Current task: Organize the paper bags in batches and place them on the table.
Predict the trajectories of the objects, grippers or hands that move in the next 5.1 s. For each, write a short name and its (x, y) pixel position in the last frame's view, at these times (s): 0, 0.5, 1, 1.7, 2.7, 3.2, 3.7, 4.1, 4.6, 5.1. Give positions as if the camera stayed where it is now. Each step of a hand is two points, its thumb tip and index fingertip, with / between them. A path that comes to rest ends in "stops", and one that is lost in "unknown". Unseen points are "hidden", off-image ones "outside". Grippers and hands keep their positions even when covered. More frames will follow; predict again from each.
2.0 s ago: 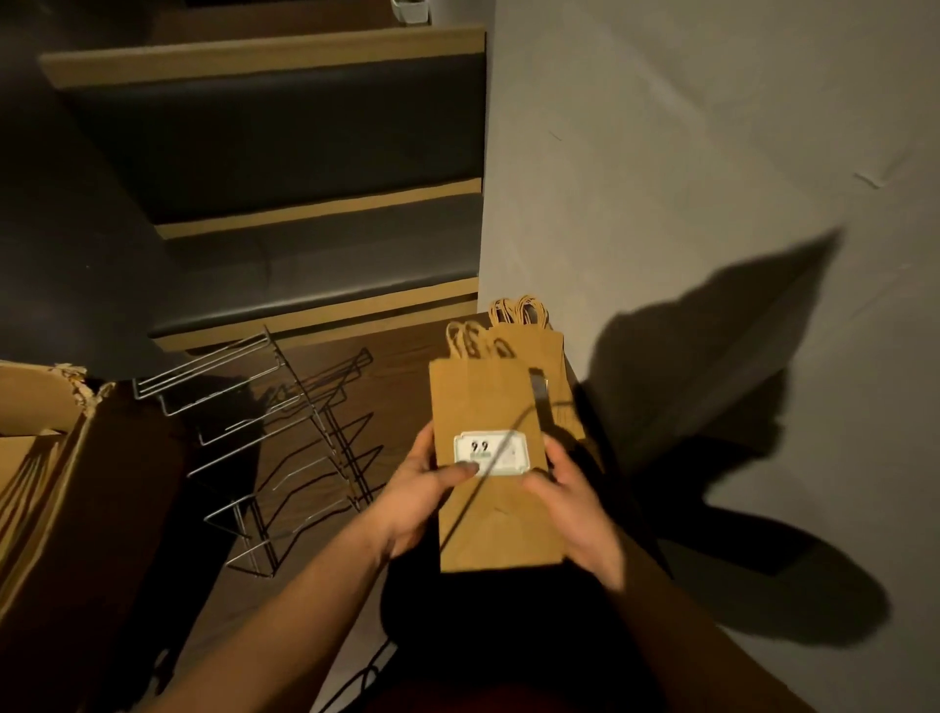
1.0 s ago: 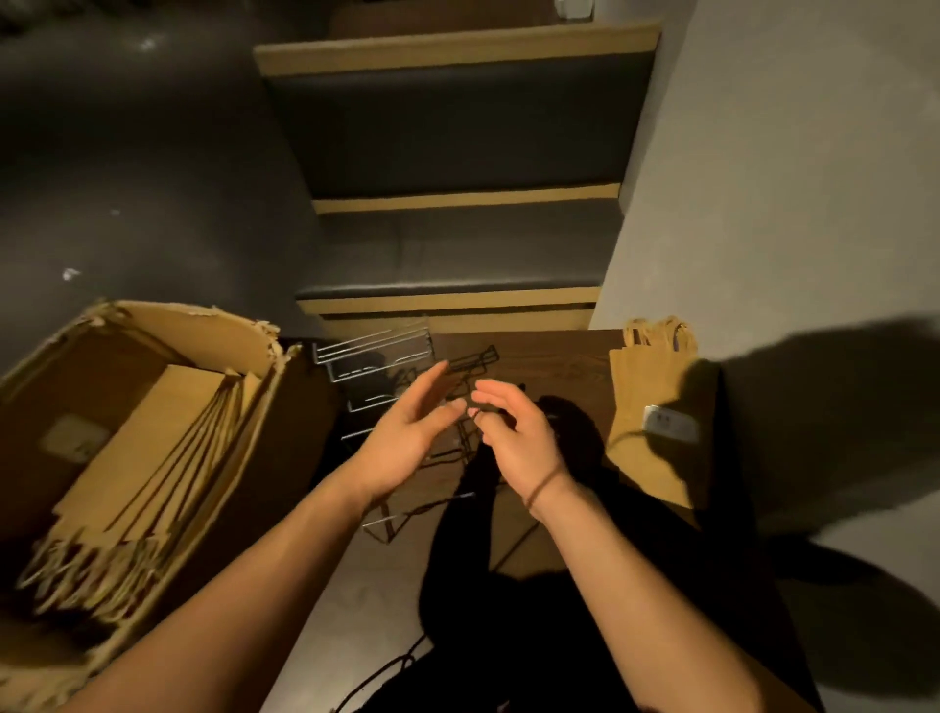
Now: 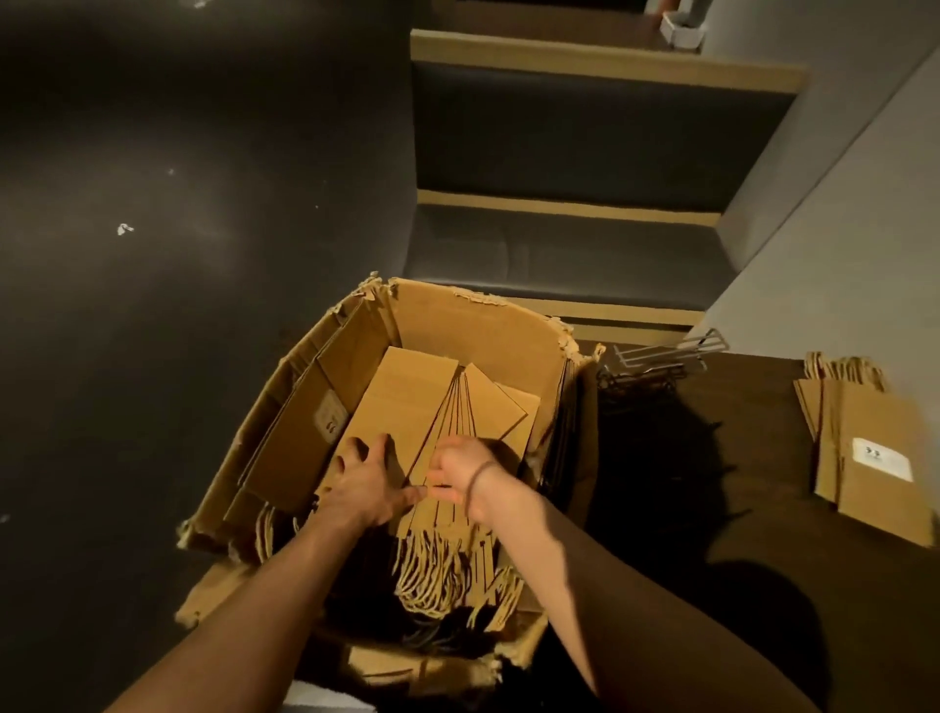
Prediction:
batch of brown paper bags: (397, 419) (389, 409) (387, 405) (390, 414) (383, 406) (419, 425) (596, 438) (758, 371) (809, 471) (852, 539)
left hand: (430, 487)/(384, 429) (374, 464)/(376, 400) (390, 456)/(389, 407) (422, 473)/(406, 420) (365, 459)/(383, 392) (403, 440)/(417, 417) (603, 431)/(611, 441) (858, 472)/(822, 386) (836, 472)/(813, 439) (821, 508)/(821, 508)
right hand: (435, 464)/(434, 447) (419, 470)/(430, 447) (412, 474)/(403, 442) (435, 460)/(429, 432) (420, 477)/(407, 445) (451, 416)/(477, 396) (631, 438)/(650, 411) (758, 432)/(773, 423) (876, 473)/(869, 434) outside

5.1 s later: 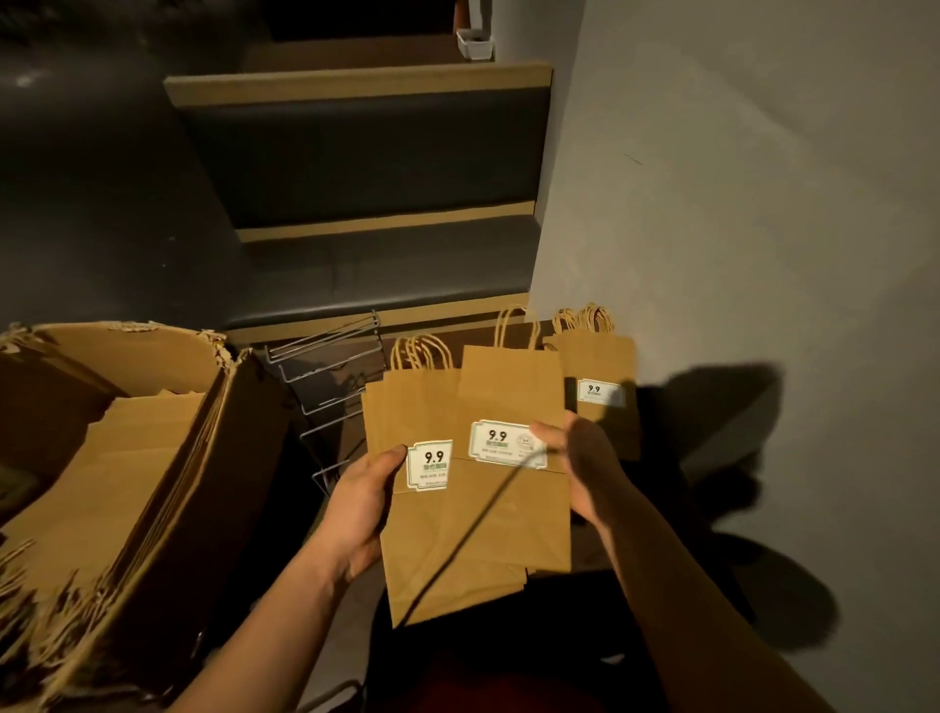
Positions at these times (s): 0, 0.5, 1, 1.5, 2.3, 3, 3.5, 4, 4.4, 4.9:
batch of brown paper bags: (470, 473) (481, 475) (486, 471) (494, 478) (499, 489) (515, 481) (605, 388) (611, 393) stops
left hand: (409, 453)/(427, 452) (433, 439)/(445, 440) (415, 439)/(435, 441) (417, 431)/(448, 440) (482, 504)/(487, 489) (503, 492)/(506, 477) (580, 333)/(569, 354) (507, 320)/(511, 340) (266, 274)/(303, 296) (16, 448)/(34, 439)
right hand: (519, 424)/(522, 423) (521, 423)/(536, 421) (579, 429)/(566, 430) (555, 432)/(550, 438) (526, 493)/(528, 481) (546, 488)/(548, 462) (648, 363)/(657, 358) (510, 351)/(517, 333) (273, 310)/(261, 295) (68, 447)/(79, 443)

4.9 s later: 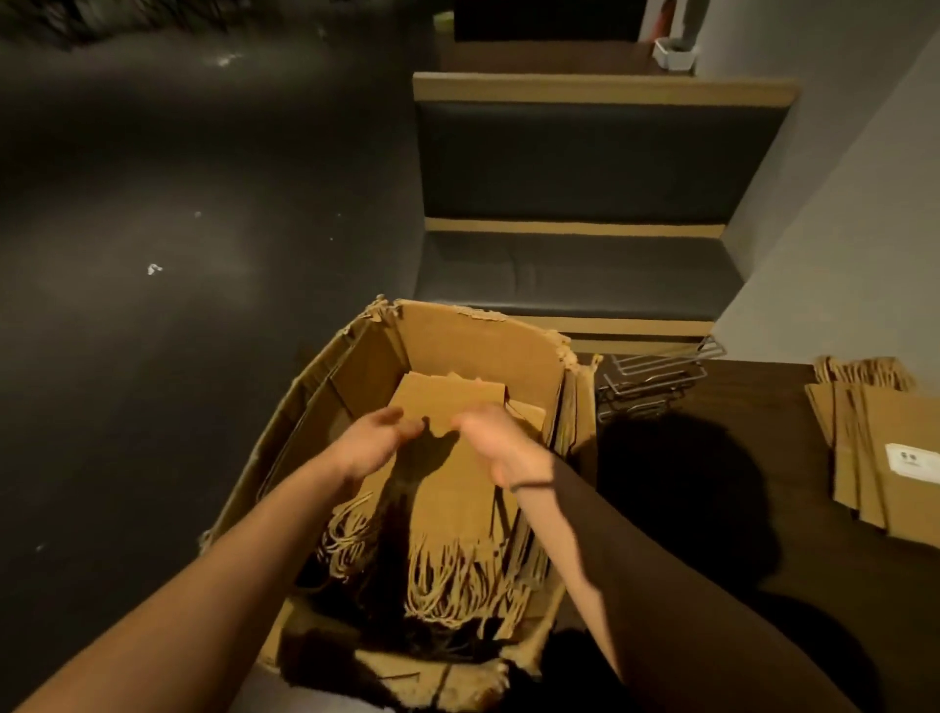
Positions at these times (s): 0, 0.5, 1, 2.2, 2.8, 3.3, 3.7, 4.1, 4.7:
batch of brown paper bags: (452, 468) (436, 479) (419, 467) (381, 481) (386, 485) (389, 482) (390, 472) stops
left hand: (427, 417)/(412, 406) (428, 489)/(404, 472) (401, 483)/(410, 468) (366, 487)/(380, 469) (357, 504)/(373, 487) (364, 500)/(377, 484) (368, 500)/(378, 483) (357, 513)/(374, 488) (362, 498)/(372, 475)
right hand: (457, 423)/(451, 419) (478, 478)/(492, 465) (448, 472)/(440, 459) (450, 444)/(447, 454) (460, 507)/(472, 490) (493, 466)/(497, 464) (408, 516)/(403, 513) (467, 487)/(476, 487) (465, 507)/(477, 495)

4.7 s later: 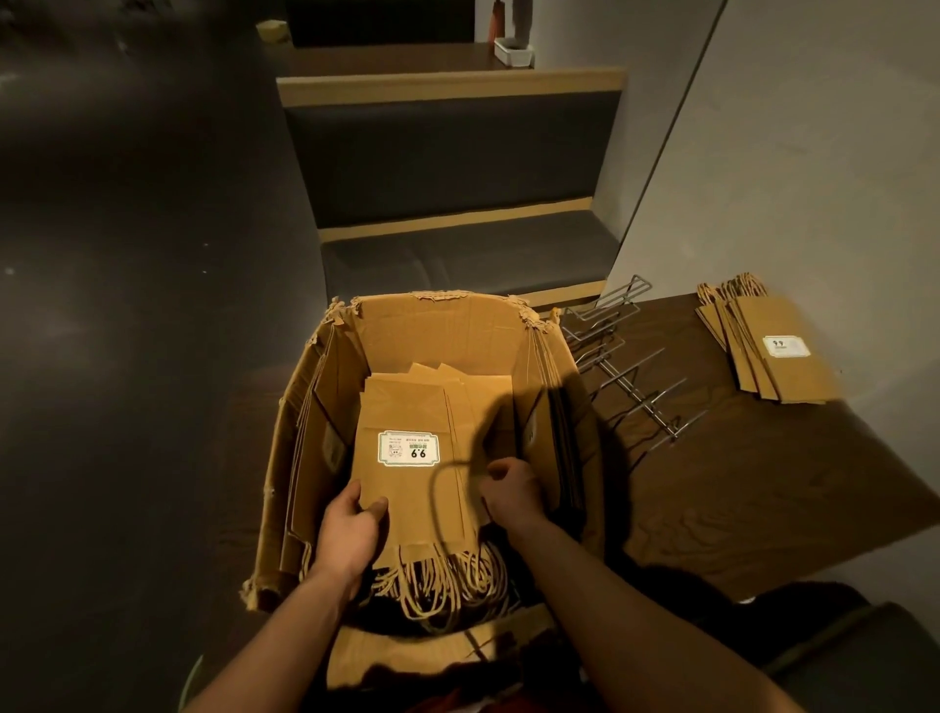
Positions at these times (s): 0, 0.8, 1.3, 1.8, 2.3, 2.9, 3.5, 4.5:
batch of brown paper bags: (408, 466) (409, 456) (409, 463) (418, 469) (432, 467) (423, 437) (497, 376) (823, 374)
left hand: (381, 500)/(382, 476) (382, 493)/(390, 471) (378, 504)/(387, 480) (387, 504)/(393, 499) (417, 501)/(412, 487) (393, 464)/(388, 413) (417, 357)/(454, 382) (801, 400)/(803, 382)
right hand: (481, 478)/(486, 464) (474, 444)/(474, 454) (468, 418)/(473, 415) (449, 450)/(451, 456) (467, 496)/(478, 464) (459, 434)/(455, 411) (535, 384)/(519, 387) (846, 390)/(850, 379)

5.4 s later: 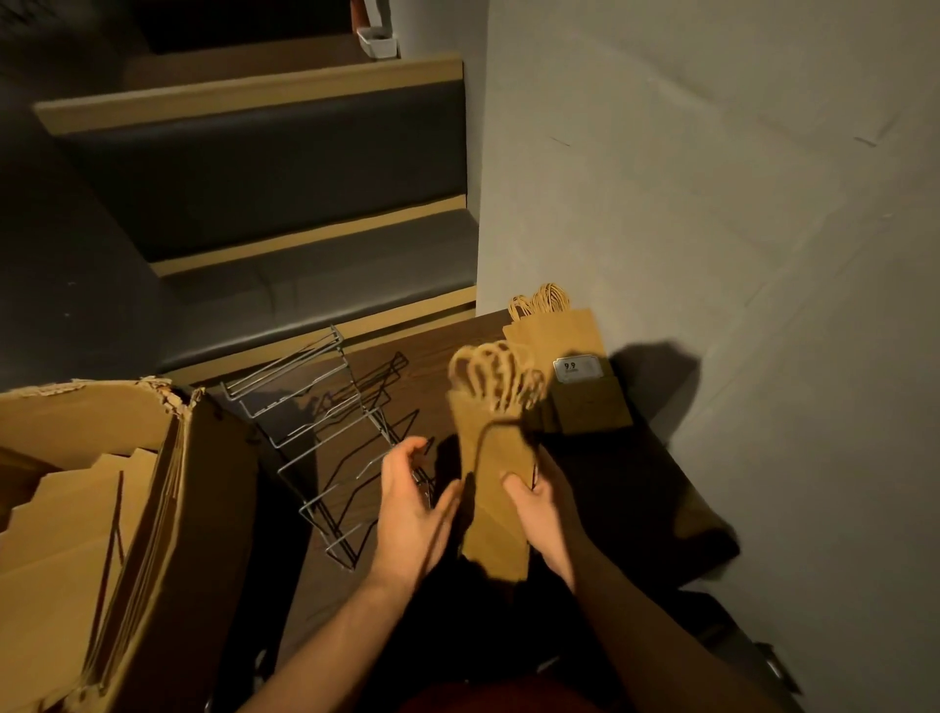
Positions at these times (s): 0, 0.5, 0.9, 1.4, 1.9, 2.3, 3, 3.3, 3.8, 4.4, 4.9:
batch of brown paper bags: (495, 473) (446, 482) (446, 479) (449, 484) (450, 480) (447, 479) (456, 481) (456, 481) (463, 508) (487, 408) (492, 407)
left hand: (459, 480)/(430, 437) (419, 461)/(427, 443) (384, 460)/(405, 458) (381, 456)/(387, 451) (368, 457)/(386, 455) (352, 453)/(378, 455) (426, 499)/(425, 467) (428, 492)/(429, 466) (438, 498)/(441, 475) (443, 349)/(431, 353) (219, 346)/(221, 334)
right hand: (499, 466)/(514, 454) (458, 460)/(487, 434) (470, 446)/(464, 446) (498, 451)/(489, 442) (507, 438)/(493, 433) (517, 430)/(500, 435) (468, 477)/(493, 443) (468, 483)/(471, 455) (485, 500)/(484, 470) (517, 365)/(539, 342) (239, 356)/(229, 330)

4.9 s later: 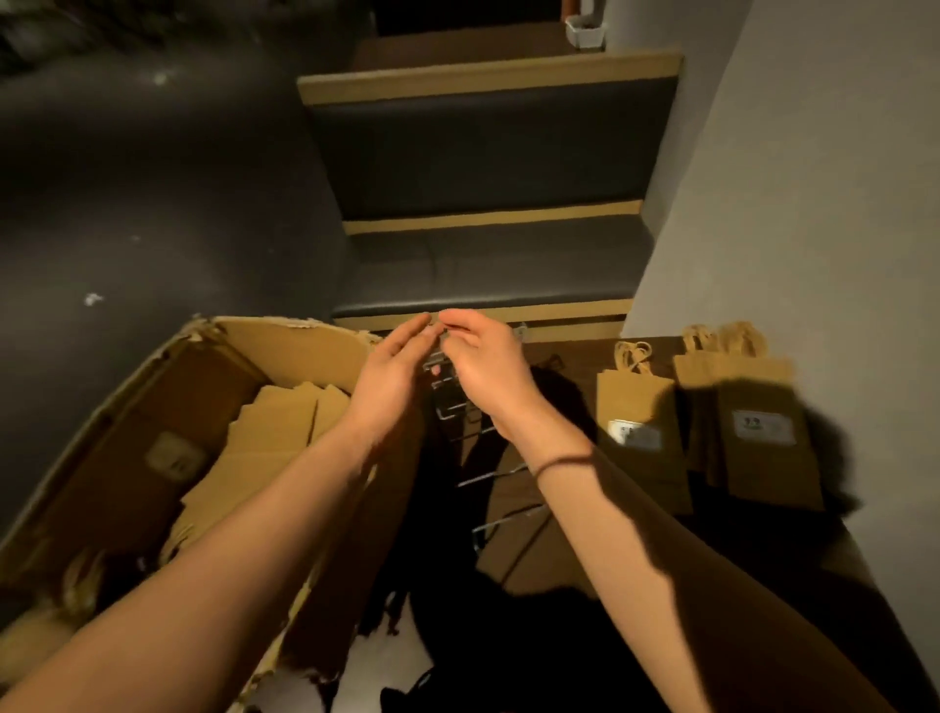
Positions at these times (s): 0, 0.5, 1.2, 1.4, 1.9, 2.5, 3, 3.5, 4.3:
batch of brown paper bags: hidden (300, 469) (300, 469) (297, 476) (271, 469) (281, 487) (270, 493) stops
left hand: (443, 327)/(438, 313) (224, 485)/(212, 461) (201, 528)/(210, 485) (215, 546)/(220, 505) (160, 507)/(186, 495) (131, 508)/(142, 477) (157, 537)/(172, 524) (162, 544)/(160, 539) (151, 527)/(167, 512)
right hand: (455, 339)/(447, 312) (241, 466)/(251, 455) (248, 498)/(259, 499) (251, 503)/(263, 498) (205, 503)/(178, 494) (276, 535)/(313, 517) (209, 507)/(212, 496) (270, 524)/(273, 515) (229, 461)/(241, 461)

